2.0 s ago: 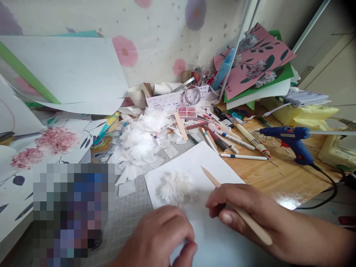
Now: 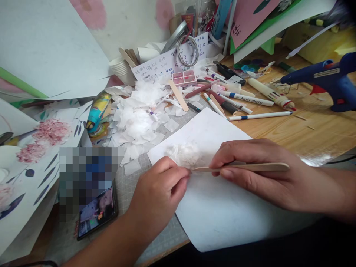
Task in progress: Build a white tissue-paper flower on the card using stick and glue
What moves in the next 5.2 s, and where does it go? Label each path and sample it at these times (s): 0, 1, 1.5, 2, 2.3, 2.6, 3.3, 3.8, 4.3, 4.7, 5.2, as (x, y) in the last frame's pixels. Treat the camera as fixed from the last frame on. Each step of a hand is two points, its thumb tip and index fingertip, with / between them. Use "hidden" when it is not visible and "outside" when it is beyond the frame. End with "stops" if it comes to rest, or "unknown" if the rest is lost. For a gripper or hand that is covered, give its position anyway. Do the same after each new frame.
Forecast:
pointed wooden craft stick: (240, 168) (198, 180) (197, 180) (199, 180) (199, 181) (198, 182) (217, 195) (212, 185) (207, 179) (214, 208) (245, 220)
small white tissue square: (190, 171) (182, 172) (182, 173) (182, 171) (182, 171) (182, 171) hidden hidden hidden hidden hidden
left hand: (182, 177)/(191, 177) (175, 176)/(181, 169) (174, 177)/(184, 169) (161, 163)/(164, 156) (165, 166)/(172, 153) (168, 169)/(175, 154) (192, 169)/(197, 172) (185, 165)/(192, 169) (184, 169)/(191, 169) (184, 178)/(187, 170) (195, 206)/(196, 217)
right hand: (222, 173)/(215, 178) (215, 206)/(207, 204) (212, 211)/(201, 202) (218, 207)/(206, 198) (219, 209)/(205, 197) (218, 213)/(203, 201) (245, 235)/(225, 219) (238, 215)/(220, 204) (227, 207)/(217, 201) (241, 238)/(227, 231) unknown

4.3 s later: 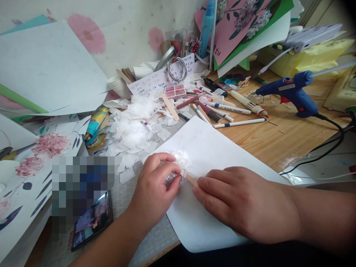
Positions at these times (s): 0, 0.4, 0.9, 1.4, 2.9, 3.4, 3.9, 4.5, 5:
pointed wooden craft stick: (193, 182) (196, 206) (209, 208) (220, 205) hidden hidden hidden hidden hidden
blue hot glue gun: (288, 89) (288, 89) (288, 89) (288, 89) (342, 109) (237, 189) (232, 190) (234, 190) (218, 168)
left hand: (174, 174)/(180, 174) (172, 182)/(175, 175) (181, 206)/(183, 216) (182, 201)/(178, 204) (169, 186)/(177, 163) (170, 184)/(173, 163) (170, 184)/(173, 164) unknown
right hand: (208, 205)/(203, 202) (214, 228)/(208, 226) (246, 231)/(213, 219) (204, 195)/(192, 194) (280, 137)/(276, 123) (233, 203)/(228, 202) (229, 193)/(233, 201) (226, 196)/(233, 201) (233, 184)/(245, 181)

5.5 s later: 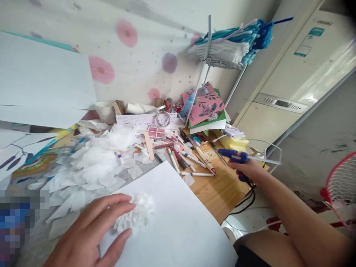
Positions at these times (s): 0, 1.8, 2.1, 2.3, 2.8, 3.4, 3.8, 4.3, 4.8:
pointed wooden craft stick: hidden hidden hidden hidden hidden (222, 201) (189, 266) (155, 260) (148, 256)
blue hot glue gun: (235, 156) (223, 160) stops
small white tissue square: hidden hidden hidden hidden hidden (148, 232) (143, 248) (139, 241) (137, 237)
left hand: (123, 229)/(129, 209) (122, 245)/(134, 225) (125, 245)/(134, 227) (101, 211)/(111, 199) (94, 192)/(118, 182) (149, 230)/(138, 242) (137, 247)/(140, 254) (133, 238)/(143, 238) (128, 239)/(134, 245)

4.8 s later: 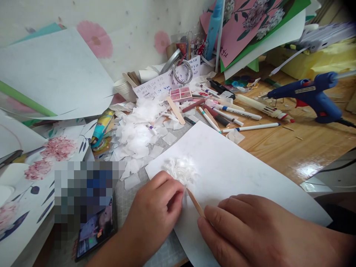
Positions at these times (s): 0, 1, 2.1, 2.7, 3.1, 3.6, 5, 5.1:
pointed wooden craft stick: (199, 208) (211, 218) hidden (214, 172) (203, 171) (223, 167) (215, 202) (216, 200)
small white tissue square: (185, 191) (188, 195) hidden (198, 195) (196, 188) (194, 185) (192, 190) (192, 190)
left hand: (177, 192)/(183, 197) (179, 190)/(187, 194) (157, 184)/(155, 171) (186, 199)/(189, 204) (184, 195)/(189, 195) (184, 189)/(185, 196) (180, 190)/(188, 197) (180, 191)/(187, 197)
right hand: (216, 237)/(206, 230) (234, 247)/(217, 236) (180, 133)/(182, 135) (214, 194)/(210, 197) (208, 181)/(211, 187) (203, 170)/(213, 181) (242, 226)/(214, 217) (249, 225)/(217, 216)

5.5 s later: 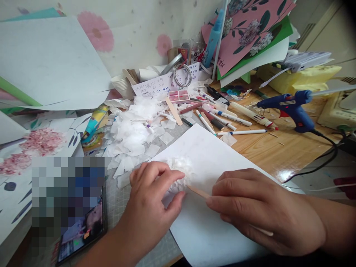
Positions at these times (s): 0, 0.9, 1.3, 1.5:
pointed wooden craft stick: (206, 196) (206, 195) (221, 190) (218, 188)
left hand: (176, 188)/(184, 179) (174, 193)/(187, 196) stops
right hand: (227, 213)/(208, 207) (229, 212)/(209, 207) (221, 195)/(201, 193) (215, 194)/(201, 196)

